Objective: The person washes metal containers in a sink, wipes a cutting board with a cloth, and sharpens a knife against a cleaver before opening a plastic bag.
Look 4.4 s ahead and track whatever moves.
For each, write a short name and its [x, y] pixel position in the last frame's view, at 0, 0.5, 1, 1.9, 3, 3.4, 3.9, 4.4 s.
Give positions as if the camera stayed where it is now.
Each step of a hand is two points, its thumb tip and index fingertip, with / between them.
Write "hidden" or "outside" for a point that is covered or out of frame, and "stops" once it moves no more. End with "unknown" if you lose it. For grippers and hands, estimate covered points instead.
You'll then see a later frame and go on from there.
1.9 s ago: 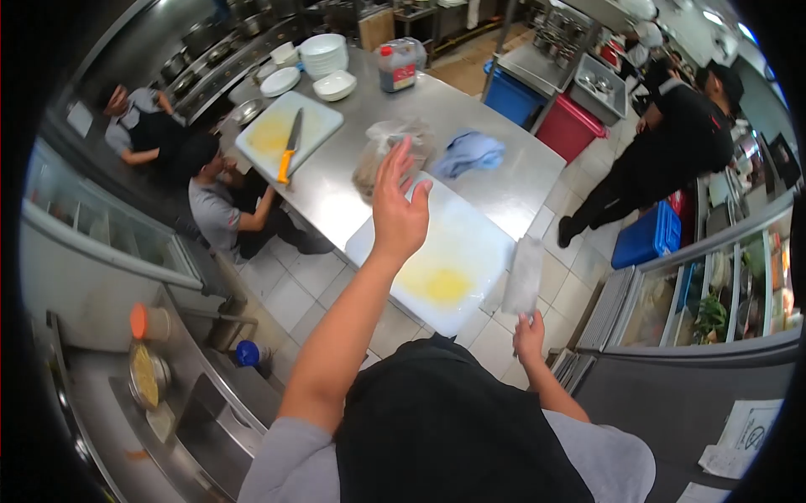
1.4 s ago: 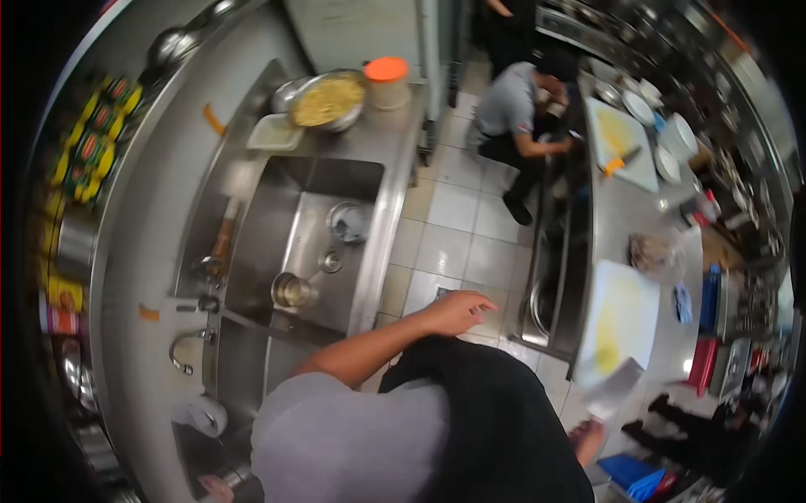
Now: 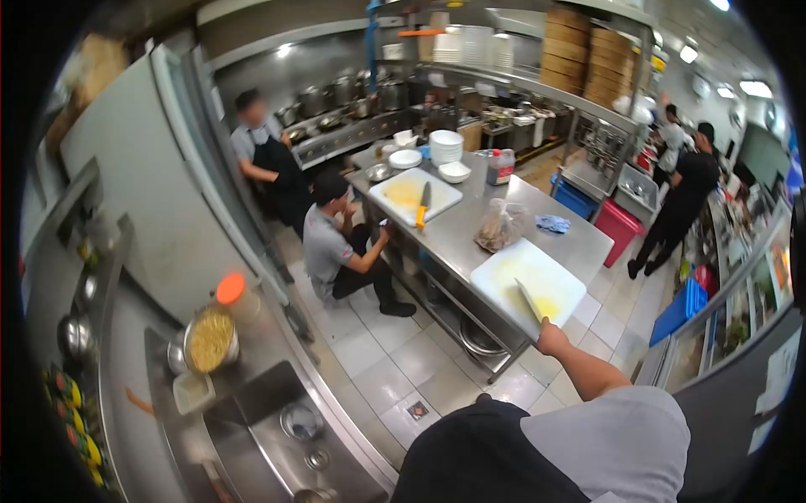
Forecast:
steel cleaver: hidden hidden [539, 299] [553, 309] [534, 316] [534, 330] [601, 344] [586, 306]
long knife with yellow handle: hidden hidden [263, 357] [511, 284] [475, 304] [478, 288] [509, 291] [519, 265]

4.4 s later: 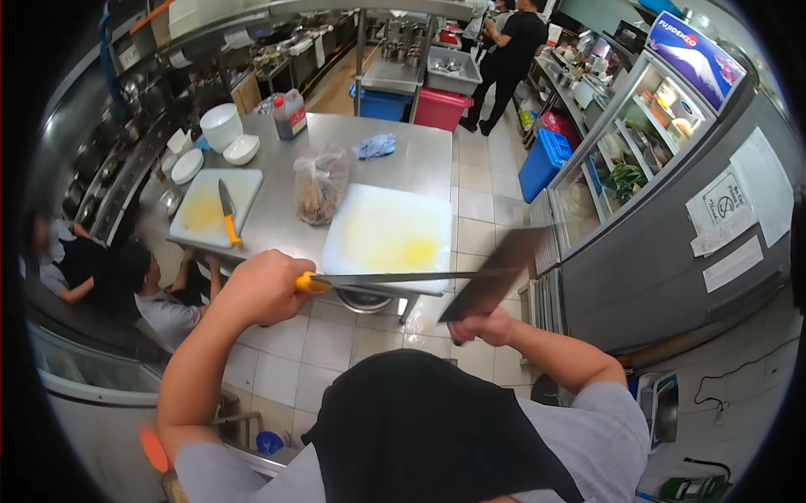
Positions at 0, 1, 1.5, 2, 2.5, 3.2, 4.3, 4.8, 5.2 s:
steel cleaver: [495, 277] [493, 282] [461, 269] [517, 295] [417, 287] [523, 293] [460, 212] [498, 263] [473, 222]
long knife with yellow handle: [384, 278] [383, 271] [385, 271] [396, 280] [397, 271] [386, 276] [352, 276] [366, 264] [331, 260]
left hand: [304, 296]/[304, 282] [300, 287]/[304, 272] [301, 280]/[303, 267] [312, 298]/[316, 287] [306, 302]/[310, 290] [289, 296]/[295, 282] [288, 299]/[273, 289] [286, 298]/[286, 288] [267, 284]/[266, 273]
right hand: [463, 326]/[472, 333] [470, 304]/[472, 307] [457, 310]/[472, 322] [462, 294]/[463, 300] [443, 305]/[447, 305] [447, 294]/[449, 299] [445, 272]/[456, 286] [437, 271]/[437, 280] [434, 290]/[451, 301]

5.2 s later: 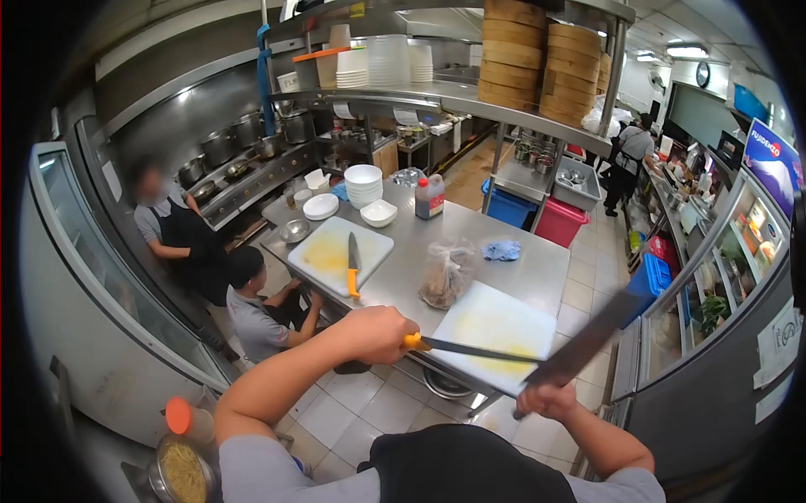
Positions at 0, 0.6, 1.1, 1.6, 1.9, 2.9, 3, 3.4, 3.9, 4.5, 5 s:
steel cleaver: [582, 345] [586, 370] [576, 323] [554, 350] [500, 357] [649, 326] [655, 342] [494, 357] [509, 357] [648, 362] [500, 409]
long knife with yellow handle: [463, 348] [479, 356] [465, 349] [477, 339] [471, 355] [472, 328] [468, 326] [478, 350] [480, 335] [468, 329] [417, 356]
left hand: [403, 349]/[403, 340] [405, 367]/[410, 359] [399, 353]/[400, 344] [409, 346]/[405, 337] [404, 353]/[403, 341] [403, 338]/[399, 329] [402, 338]/[398, 328] [407, 351]/[406, 341] [414, 348]/[412, 337] [404, 345]/[401, 335] [389, 396]/[382, 389]
right hand: [535, 393]/[545, 405] [531, 377]/[531, 379] [558, 372]/[559, 378] [535, 373]/[539, 380] [536, 379]/[540, 379] [596, 360]/[588, 373] [590, 362]/[583, 374] [525, 388]/[527, 389] [536, 385]/[539, 388] [576, 373]/[573, 386] [516, 435]/[523, 440]

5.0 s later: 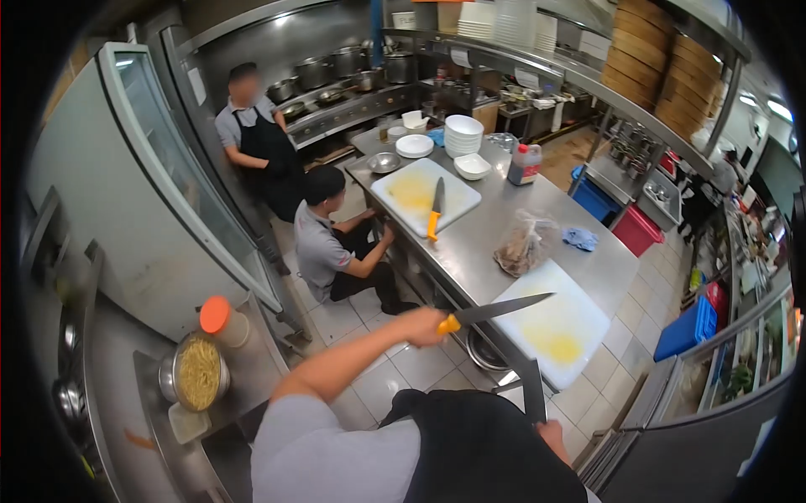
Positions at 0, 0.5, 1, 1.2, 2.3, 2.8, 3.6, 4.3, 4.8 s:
steel cleaver: [533, 392] [559, 386] [722, 382] [628, 335] [631, 341] [681, 335] [636, 330] [636, 344] [674, 319]
long knife with yellow handle: [485, 312] [467, 358] [473, 348] [475, 339] [565, 310] [580, 317] [569, 303] [581, 300] [580, 288]
left hand: [444, 344]/[439, 334] [445, 394]/[434, 384] [442, 377]/[435, 372] [447, 365]/[438, 358] [522, 304]/[519, 297] [535, 299]/[535, 290] [531, 292]/[532, 284] [540, 285]/[541, 280] [539, 270]/[537, 263]
right hand: [537, 424]/[541, 431] [554, 420]/[553, 428] [685, 351]/[672, 357] [605, 360]/[601, 368] [596, 350]/[593, 359] [630, 355]/[623, 366] [608, 354]/[605, 363] [604, 336]/[601, 342] [624, 333]/[621, 345]

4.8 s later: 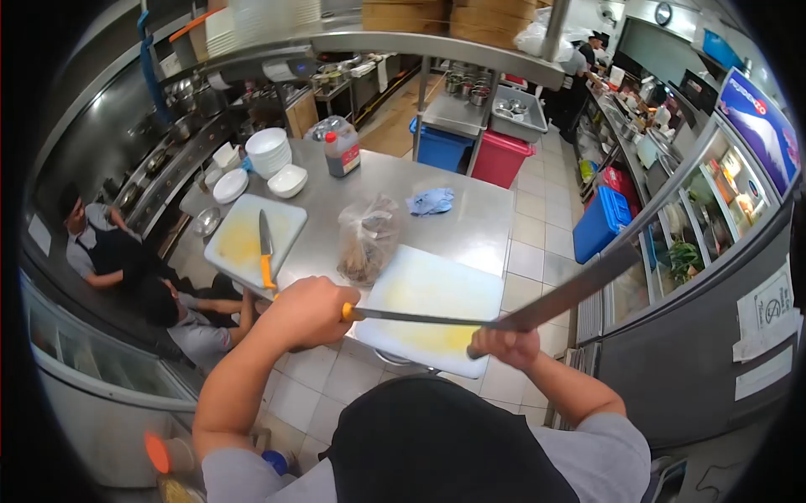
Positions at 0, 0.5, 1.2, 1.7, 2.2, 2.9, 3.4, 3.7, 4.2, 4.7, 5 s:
steel cleaver: [567, 293] [434, 338] [516, 297] [426, 319] [451, 343] [462, 312] [608, 293] [616, 195] [719, 364] [629, 234] [449, 308]
long knife with yellow handle: [409, 318] [410, 273] [407, 298] [410, 296] [400, 273] [435, 312] [385, 302] [389, 291] [333, 330] [302, 465] outside
left hand: [343, 325]/[339, 317] [341, 308]/[335, 298] [335, 313]/[332, 301] [348, 322]/[345, 309] [350, 310]/[343, 301] [390, 352]/[381, 343] [399, 352]/[387, 351] [393, 342]/[378, 343] [360, 377]/[350, 381] [333, 498]/[329, 498] outside
right hand: [498, 341]/[502, 351] [483, 359]/[489, 359] [490, 353]/[495, 358] [475, 332]/[478, 334] [498, 337]/[501, 339] [510, 296]/[509, 297] [559, 281]/[550, 286] [601, 259]/[598, 267] [691, 324]/[668, 315] [554, 301]/[543, 294] [450, 334]/[456, 342]

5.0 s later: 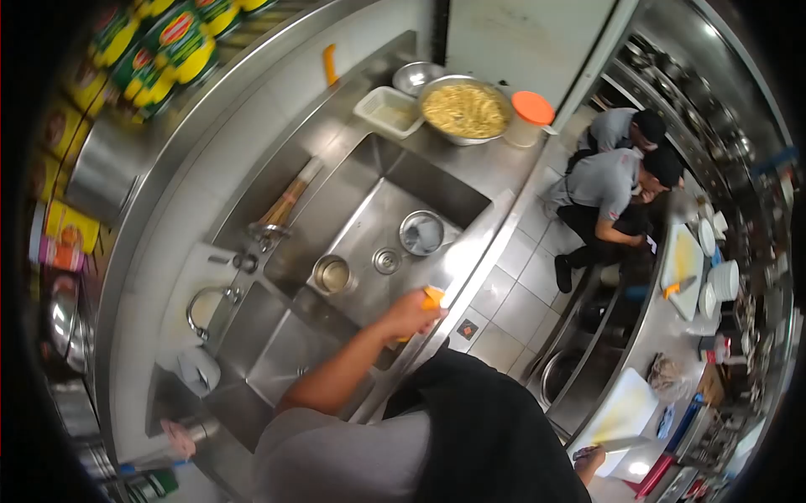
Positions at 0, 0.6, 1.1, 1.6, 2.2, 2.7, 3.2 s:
steel cleaver: [623, 444] [617, 434] [613, 444] [609, 461] [620, 465] stops
long knife with yellow handle: [463, 258] [200, 186] hidden hidden hidden hidden hidden
left hand: [446, 310]/[439, 310] [197, 175]/[197, 180] [226, 144]/[227, 141] [613, 387]/[613, 380] [692, 393]/[708, 380] [696, 367]/[692, 367] [703, 368]/[700, 368]
right hand: [601, 441]/[593, 445] [608, 430]/[605, 435] [594, 450]/[590, 454] [585, 471]/[580, 474] [597, 476]/[594, 479] [598, 466]/[590, 470] [607, 471]/[599, 481]

